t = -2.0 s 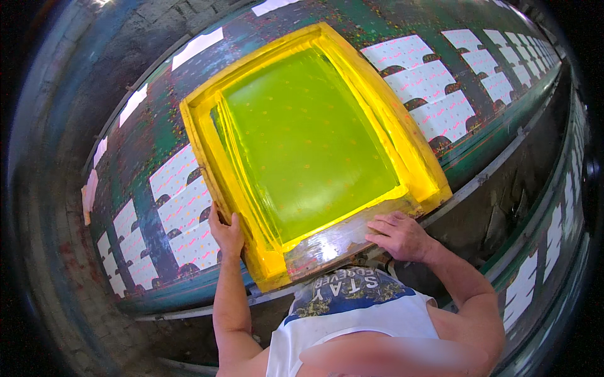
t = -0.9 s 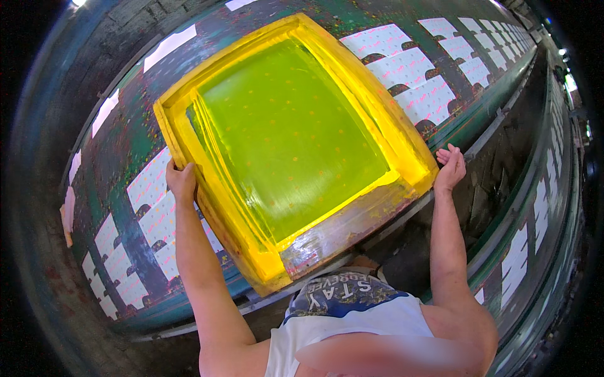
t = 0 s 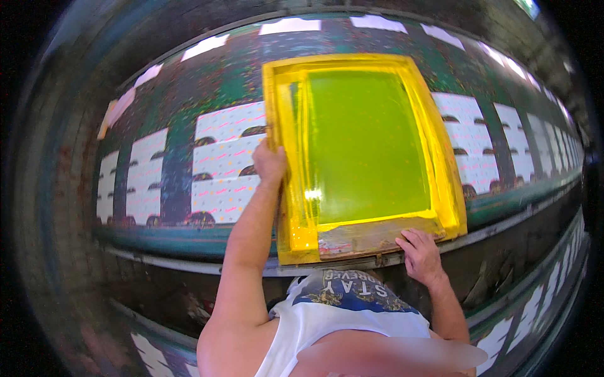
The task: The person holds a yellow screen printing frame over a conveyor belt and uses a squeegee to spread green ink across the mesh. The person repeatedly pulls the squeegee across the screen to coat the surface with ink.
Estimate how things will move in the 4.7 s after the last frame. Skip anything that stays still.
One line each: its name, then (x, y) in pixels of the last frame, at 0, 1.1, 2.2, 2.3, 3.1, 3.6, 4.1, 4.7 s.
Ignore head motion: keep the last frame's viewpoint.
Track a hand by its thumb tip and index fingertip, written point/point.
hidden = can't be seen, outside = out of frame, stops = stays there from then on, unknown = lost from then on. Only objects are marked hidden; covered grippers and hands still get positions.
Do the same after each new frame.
wooden squeegee: (379, 237) (375, 180) (364, 90) (365, 96) (382, 236) (389, 235) stops
left hand: (280, 148)/(268, 139) (284, 155)/(273, 149) (273, 159)/(245, 151) (273, 158)/(245, 150) (298, 147)/(292, 145) (463, 282)/(477, 256) (486, 274)/(498, 252) (490, 269)/(501, 256)
right hand: (407, 253)/(401, 241) (378, 183)/(366, 173) (368, 89)/(361, 87) (369, 94)/(362, 92) (371, 246)/(375, 232) (360, 351)/(363, 339) (426, 337)/(426, 328) (439, 335)/(438, 329)

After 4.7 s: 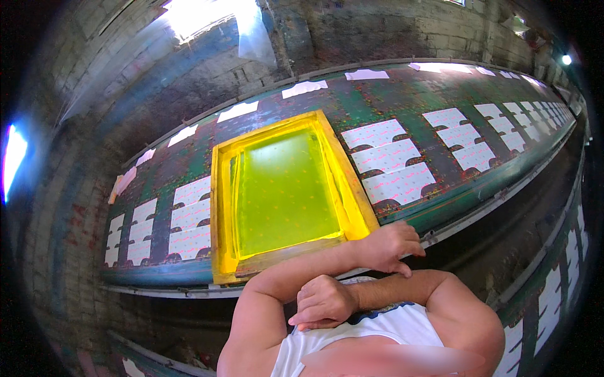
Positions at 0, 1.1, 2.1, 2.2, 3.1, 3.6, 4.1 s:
yellow screen printing frame: (283, 194) (283, 194) (286, 193) (288, 195) (319, 172) (371, 160) (381, 162)
wooden squeegee: (291, 255) (291, 255) (291, 255) (294, 256) (344, 241) (408, 226) (415, 228)
left hand: (408, 272)/(419, 255) (425, 258)/(435, 240) (223, 208)/(213, 207) (220, 208)/(212, 209) (232, 198)/(227, 195) (292, 184)/(285, 181) (300, 185)/(293, 182)
right hand: (299, 331)/(295, 323) (327, 309)/(320, 303) (361, 200)/(369, 176) (361, 200)/(366, 174) (393, 170)/(390, 152) (443, 166)/(442, 148) (446, 164)/(446, 147)

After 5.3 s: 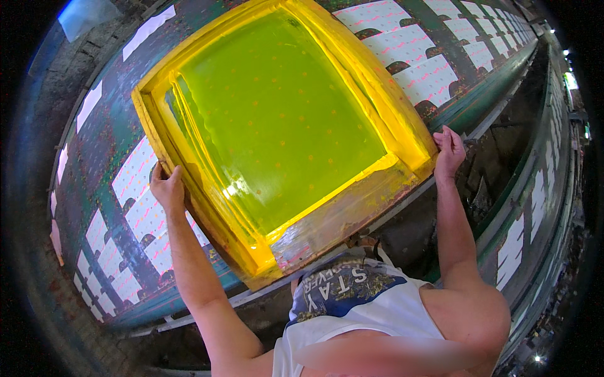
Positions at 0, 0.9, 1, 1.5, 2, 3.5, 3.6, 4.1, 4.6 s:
yellow screen printing frame: (278, 127) (278, 124) (282, 122) (274, 123) (273, 125) (266, 125) (264, 125) (260, 125) (268, 126)
wooden squeegee: (344, 217) (343, 222) (343, 222) (340, 213) (339, 203) (258, 76) (248, 62) (230, 34) (272, 90)
left hand: (177, 167)/(168, 159) (173, 174)/(162, 163) (173, 172)/(162, 161) (179, 173)/(167, 165) (182, 171)/(169, 163) (175, 169)/(166, 168) (175, 171)/(166, 171) (174, 175)/(166, 176) (168, 166)/(148, 166)
right hand: (446, 130)/(443, 126) (449, 135)/(443, 133) (446, 136)/(441, 133) (374, 229)/(360, 221) (334, 220)/(323, 213) (249, 76)/(236, 79) (243, 60)/(226, 62) (221, 33)/(209, 34) (269, 93)/(259, 95)

